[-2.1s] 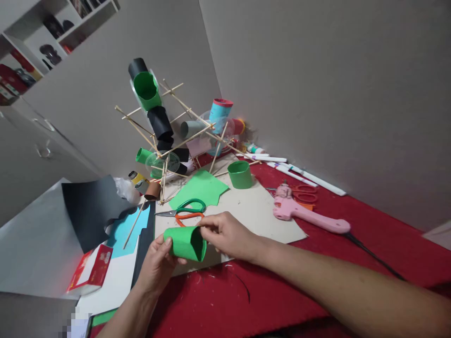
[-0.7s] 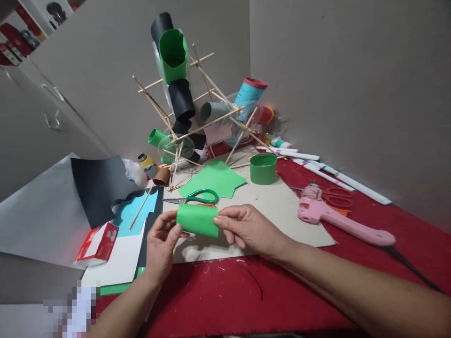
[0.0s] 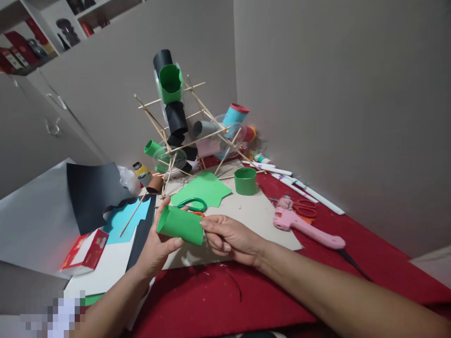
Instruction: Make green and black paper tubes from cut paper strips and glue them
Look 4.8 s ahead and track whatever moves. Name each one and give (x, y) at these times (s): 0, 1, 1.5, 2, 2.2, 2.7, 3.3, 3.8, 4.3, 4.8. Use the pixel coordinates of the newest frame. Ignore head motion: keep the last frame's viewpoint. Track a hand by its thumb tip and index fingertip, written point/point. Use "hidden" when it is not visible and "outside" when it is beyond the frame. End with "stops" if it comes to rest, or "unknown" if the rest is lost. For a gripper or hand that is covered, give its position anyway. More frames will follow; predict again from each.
long green paper tube: (181, 225) (247, 193) (250, 193) (225, 199) (188, 224) (192, 253) (190, 220) (191, 228) (190, 232) (191, 226)
left hand: (182, 240)/(170, 201) (253, 207)/(235, 176) (242, 204)/(245, 186) (214, 189)/(209, 197) (177, 205)/(175, 214) (180, 222)/(189, 218) (187, 226)/(195, 229) (184, 231)/(192, 229) (176, 230)/(183, 240) (180, 236)/(185, 232)
right hand: (200, 223)/(206, 232) (201, 295)/(208, 298) (205, 292)/(201, 299) (204, 292)/(204, 298) (215, 234)/(218, 252) (197, 226)/(205, 236) (204, 216)/(209, 221) (199, 224)/(206, 233) (199, 227)/(214, 240) (201, 225)/(214, 235)

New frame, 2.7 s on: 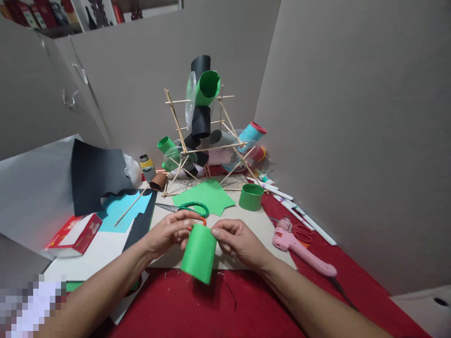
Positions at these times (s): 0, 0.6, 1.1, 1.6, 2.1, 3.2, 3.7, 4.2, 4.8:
long green paper tube: (199, 253) (201, 221) (199, 229) (198, 233) (199, 227) (203, 228) (201, 231) (202, 234) (199, 228)
left hand: (193, 221)/(198, 219) (198, 226)/(201, 230) (194, 230)/(198, 231) (185, 228)/(189, 240) (189, 234)/(191, 232) (185, 232)/(187, 231) (185, 233)/(190, 235) (189, 237)/(196, 240) (185, 232)/(191, 234)
right hand: (210, 228)/(213, 239) (218, 219)/(218, 225) (210, 226)/(213, 237) (208, 229)/(220, 245) (210, 228)/(220, 240) (213, 233)/(216, 239) (209, 235)/(219, 248) (209, 236)/(213, 243) (207, 238)/(211, 245)

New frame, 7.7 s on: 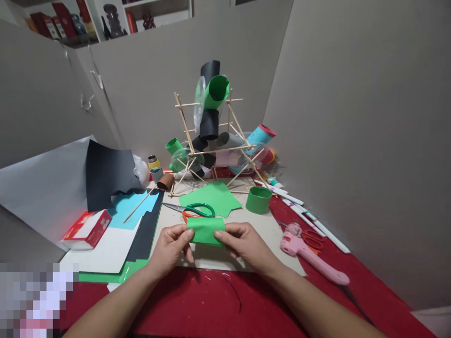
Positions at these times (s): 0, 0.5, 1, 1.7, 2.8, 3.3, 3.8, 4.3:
left hand: (196, 230)/(202, 235) (195, 229)/(200, 225) (196, 229)/(200, 225) (192, 224)/(195, 231) (193, 231)/(196, 243) (192, 229)/(195, 240) (194, 227)/(197, 236) (194, 232)/(195, 245)
right hand: (214, 232)/(218, 244) (213, 231)/(215, 241) (216, 228)/(225, 243) (215, 230)/(229, 248) (216, 235)/(228, 251) (212, 231)/(226, 248) (217, 232)/(221, 245) (219, 236)/(225, 247)

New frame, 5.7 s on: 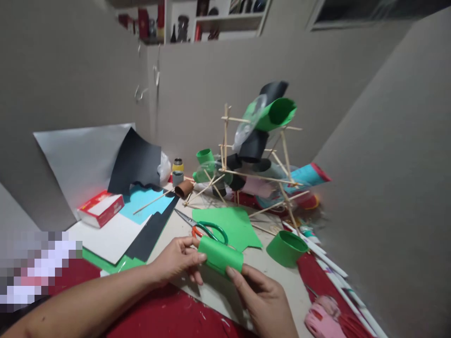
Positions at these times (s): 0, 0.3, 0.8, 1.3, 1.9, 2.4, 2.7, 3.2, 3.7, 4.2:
long green paper tube: (221, 256) (219, 252) (218, 253) (220, 245) (221, 244) (217, 238) (226, 241) (331, 258) (316, 259) (324, 264)
left hand: (208, 255)/(209, 253) (206, 251)/(197, 253) (205, 247)/(202, 255) (209, 248)/(209, 251) (210, 246)/(210, 243) (206, 238)/(202, 240) (208, 241)/(211, 242) (211, 255)/(213, 254) (214, 261)/(214, 261) (213, 272)/(213, 266)
right hand: (227, 268)/(227, 280) (227, 265)/(222, 273) (228, 262)/(235, 286) (236, 258)/(243, 282) (235, 257)/(236, 277) (244, 250)/(231, 254) (248, 251)/(241, 260) (338, 259)/(327, 255) (325, 250)/(321, 244) (234, 297)/(223, 282)

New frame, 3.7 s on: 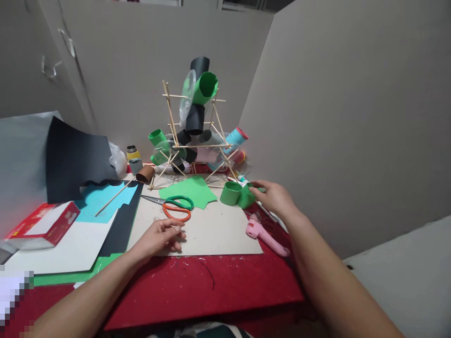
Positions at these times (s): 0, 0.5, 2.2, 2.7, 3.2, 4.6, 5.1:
white cardboard sheet: (70, 248) (70, 248) (70, 248) (70, 248) (80, 259) (56, 256) (59, 256)
light blue paper sheet: (104, 203) (104, 203) (104, 203) (104, 203) (104, 203) (110, 192) (109, 190)
right hand: (251, 188)/(249, 185) (202, 241)/(193, 237) (171, 235)/(182, 248) (170, 239)/(181, 250) (169, 240)/(180, 252) (167, 249)/(175, 261) (167, 254)/(173, 266)

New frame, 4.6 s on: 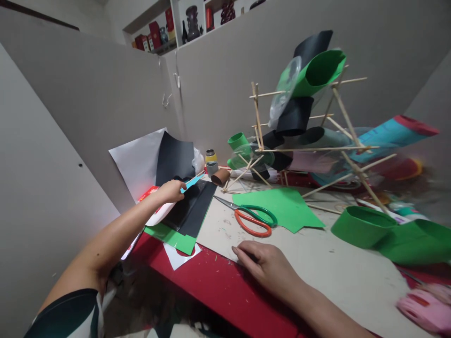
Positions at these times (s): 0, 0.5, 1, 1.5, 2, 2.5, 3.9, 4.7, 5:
white cardboard sheet: (159, 216) (160, 216) (155, 218) (155, 218) (167, 211) (166, 214) (165, 220) (163, 223) (162, 219)
light blue paper sheet: (191, 183) (191, 181) (190, 196) (190, 196) (190, 194) (190, 192) (187, 195) stops
left hand: (180, 196)/(186, 191) (185, 199)/(183, 201) (195, 229)/(190, 221) (195, 235)/(192, 233) (186, 215)/(186, 217) (185, 215)/(184, 222) (191, 230)/(197, 225) (192, 230)/(196, 229) (186, 210)/(185, 208)
right hand: (236, 248)/(242, 263) (235, 252)/(239, 267) (233, 255)/(237, 269) (234, 256)/(239, 271) (234, 254)/(236, 266) (232, 257)/(238, 269) (229, 261)/(233, 269) (226, 269)/(231, 280) (230, 266)/(235, 279)

